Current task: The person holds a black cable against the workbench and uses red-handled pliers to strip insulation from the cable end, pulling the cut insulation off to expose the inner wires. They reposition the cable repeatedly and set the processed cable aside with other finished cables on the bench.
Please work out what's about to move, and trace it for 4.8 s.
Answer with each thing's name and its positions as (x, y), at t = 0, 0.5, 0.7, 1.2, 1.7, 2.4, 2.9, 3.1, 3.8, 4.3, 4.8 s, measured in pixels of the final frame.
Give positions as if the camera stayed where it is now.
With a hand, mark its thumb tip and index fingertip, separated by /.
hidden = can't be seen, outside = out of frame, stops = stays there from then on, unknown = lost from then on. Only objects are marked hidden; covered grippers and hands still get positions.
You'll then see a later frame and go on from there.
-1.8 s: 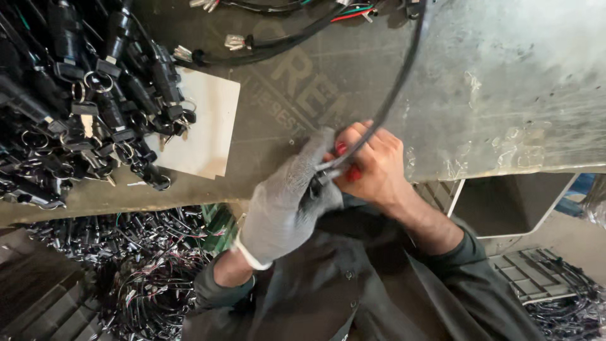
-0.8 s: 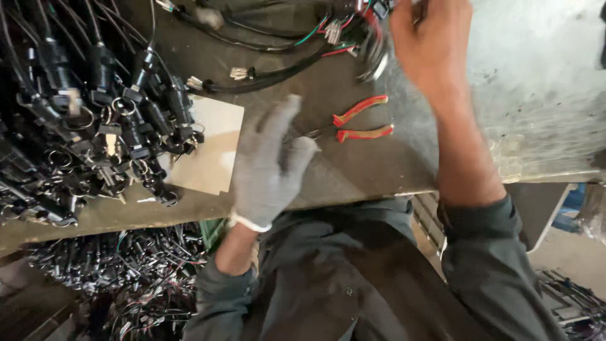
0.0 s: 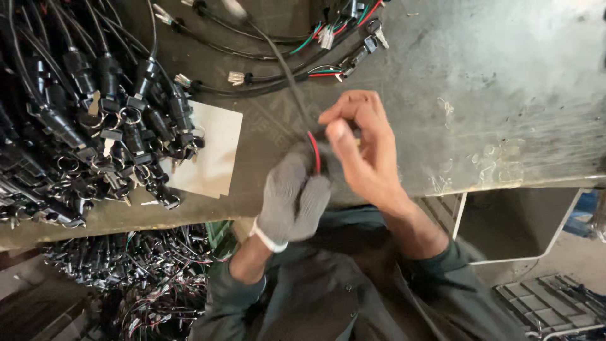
black cable with key switch: (307, 128) (281, 235) (304, 192) (419, 255) (288, 133) (231, 169) (276, 125) (259, 136) (316, 124) (388, 154) (362, 126)
left hand: (323, 186)/(318, 170) (310, 184)/(329, 184) (227, 170)/(264, 176) (400, 270)/(400, 257) (300, 180)/(310, 162) (321, 195)/(313, 169) (321, 198)/(325, 173) (318, 198)/(324, 173) (310, 165)/(300, 131) (328, 187)/(313, 160) (301, 182)/(307, 166)
right hand: (332, 136)/(319, 138) (311, 248)/(303, 232) (299, 210)/(310, 200) (433, 262)/(506, 255) (317, 176)/(298, 147) (327, 186)/(320, 162) (328, 191)/(318, 188) (320, 196)/(313, 194) (315, 190)/(320, 163) (338, 178)/(328, 161) (321, 163)/(304, 157)

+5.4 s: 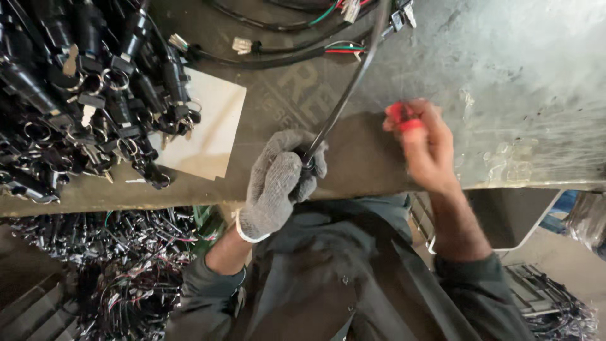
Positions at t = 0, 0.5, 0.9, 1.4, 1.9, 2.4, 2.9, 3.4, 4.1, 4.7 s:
red-handled pliers: (403, 117) (341, 166) (346, 166) (350, 176) (346, 170) (341, 167) (370, 109) stops
black cable with key switch: (344, 99) (375, 121) (369, 140) (360, 116) (370, 108) (375, 134) hidden hidden hidden hidden
black cable with key switch: (294, 60) (294, 60) (294, 60) (294, 60) (294, 60) (294, 60) (294, 60) (329, 132) (290, 190) (420, 246)
left hand: (292, 157)/(315, 141) (312, 194)/(310, 151) (327, 215)/(315, 148) (318, 178)/(304, 159) (332, 193)/(314, 144) (329, 197)/(315, 144) (107, 137)/(16, 89) (333, 149)/(338, 116) (227, 178)/(245, 150) (391, 254)/(398, 242)
right hand: (390, 147)/(385, 117) (328, 169)/(340, 152) (318, 163)/(341, 152) (347, 179)/(355, 164) (329, 171)/(348, 160) (324, 173)/(334, 157) (343, 86)/(356, 49) (372, 164)/(360, 122) (301, 205)/(307, 194) outside/(532, 276)

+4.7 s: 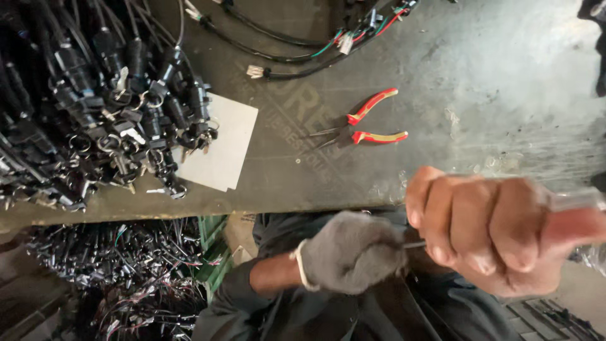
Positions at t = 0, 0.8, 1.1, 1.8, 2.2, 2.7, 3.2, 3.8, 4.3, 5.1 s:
red-handled pliers: (359, 127) (359, 127) (359, 127) (359, 127) (359, 127) (359, 127) (364, 127) (349, 150) (338, 155) (340, 150)
black cable with key switch: (415, 245) (292, 169) (253, 177) (258, 130) (258, 120) (302, 94) (304, 73) (376, 105) (371, 110) (344, 95)
left hand: (389, 253)/(395, 243) (344, 179)/(334, 162) (335, 189)/(325, 173) (324, 172)/(322, 155) (331, 179)/(341, 151) (337, 166)/(342, 158) (302, 144)/(308, 130) (306, 162)/(312, 133) (306, 148)/(319, 122) (330, 187)/(304, 132)
right hand: (597, 213)/(507, 253) (366, 177)/(353, 147) (350, 183)/(342, 162) (337, 180)/(326, 166) (337, 176)/(325, 160) (340, 174)/(327, 151) (360, 150)/(373, 108) (348, 149)/(335, 126) (335, 153)/(331, 141) (335, 162)/(337, 141)

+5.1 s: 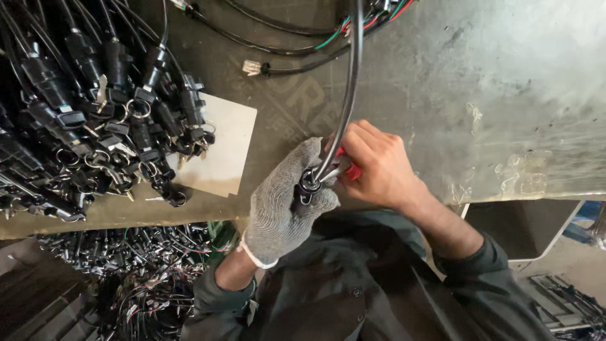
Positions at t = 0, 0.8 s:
black cable with key switch: (349, 99) (368, 105)
left hand: (334, 201)/(305, 144) (319, 183)/(303, 139)

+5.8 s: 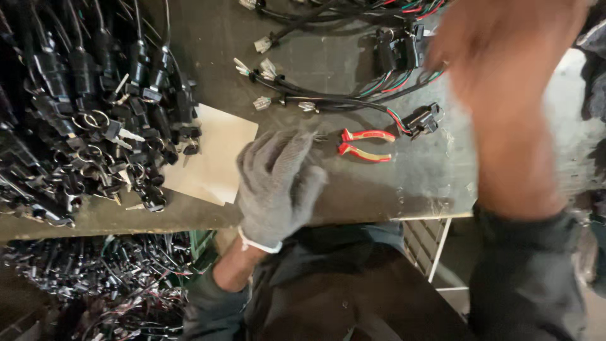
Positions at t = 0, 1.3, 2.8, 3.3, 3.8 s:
black cable with key switch: hidden (373, 225) (240, 200) (245, 170) (289, 114)
left hand: (321, 169)/(304, 134) (388, 260)/(395, 247) (336, 188)/(329, 174) (328, 187)/(319, 158) (339, 191)/(349, 160)
right hand: outside (489, 195)/(417, 225) (340, 186)/(340, 161) (338, 190)/(332, 167) (338, 185)/(325, 176)

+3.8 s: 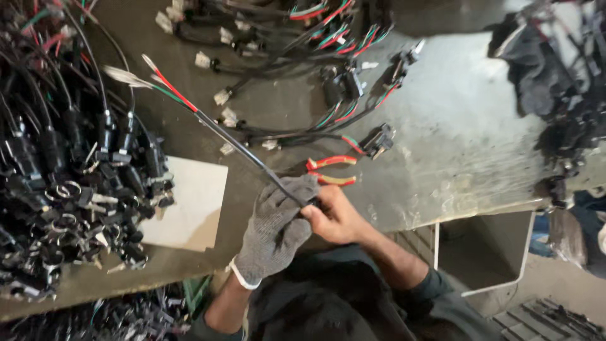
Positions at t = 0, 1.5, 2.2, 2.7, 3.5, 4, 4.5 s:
red-handled pliers: (320, 171) (317, 195) (309, 207) (319, 208) (321, 212) (312, 185) (312, 185)
black cable with key switch: (251, 156) (321, 155) (311, 154) (326, 152) (354, 176) (112, 141) hidden
black cable with key switch: (314, 133) (314, 133) (314, 133) (314, 133) (314, 133) (314, 133) (315, 166)
left hand: (306, 221)/(310, 191) (273, 217)/(284, 186) (303, 232)/(274, 190) (290, 215)/(276, 195) (304, 244)/(299, 195) (166, 204)/(113, 172) (332, 220)/(329, 204)
right hand: (310, 213)/(297, 206) (306, 199)/(305, 184) (306, 212)/(303, 192) (319, 214)/(325, 198) (302, 214)/(310, 195) (333, 137)/(353, 129) (340, 165)/(319, 178)

